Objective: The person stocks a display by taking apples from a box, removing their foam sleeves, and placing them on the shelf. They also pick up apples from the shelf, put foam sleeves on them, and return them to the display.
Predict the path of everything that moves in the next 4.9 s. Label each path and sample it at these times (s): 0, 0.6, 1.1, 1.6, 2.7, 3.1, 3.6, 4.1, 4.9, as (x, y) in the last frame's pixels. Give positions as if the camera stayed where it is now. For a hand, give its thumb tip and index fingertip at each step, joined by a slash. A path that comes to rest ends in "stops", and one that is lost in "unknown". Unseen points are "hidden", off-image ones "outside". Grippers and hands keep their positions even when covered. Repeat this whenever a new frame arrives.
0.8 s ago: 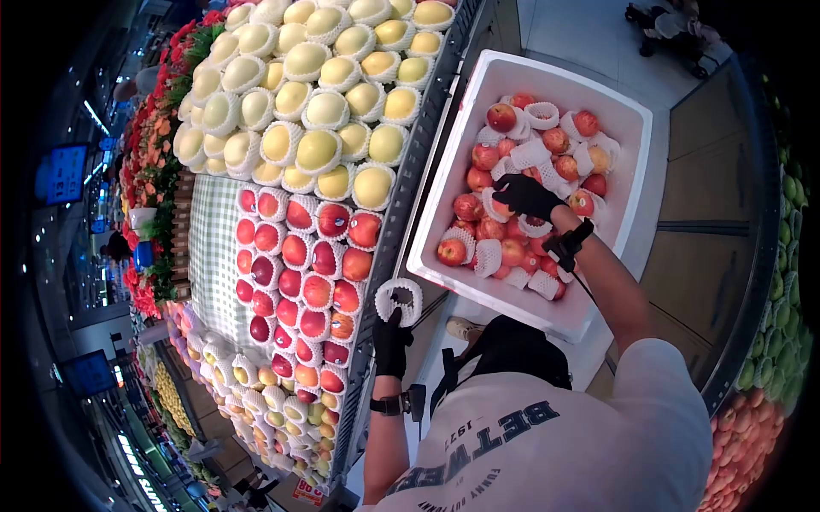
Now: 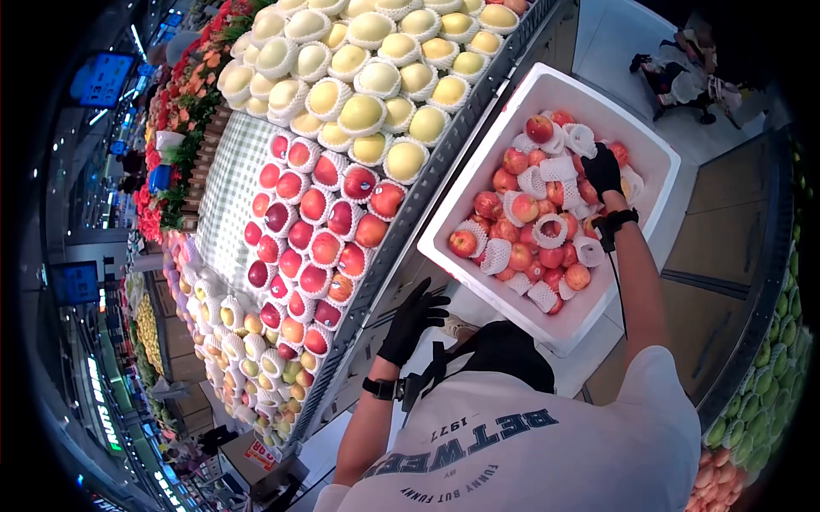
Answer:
left hand: (428, 296)/(431, 280) (380, 331)/(393, 321) (359, 349)/(373, 341) (310, 335)/(323, 328) (269, 359)/(277, 357) (269, 360)/(279, 359) (268, 348)/(277, 347) (266, 354)/(274, 352) (271, 366)/(278, 363)
right hand: (581, 153)/(588, 150) (515, 145)/(515, 143) (476, 218)/(488, 216) (453, 248)/(456, 249) (444, 258)/(443, 225) (443, 261)/(441, 230) (449, 288)/(445, 259) (432, 288)/(431, 254) (265, 294)/(241, 281)

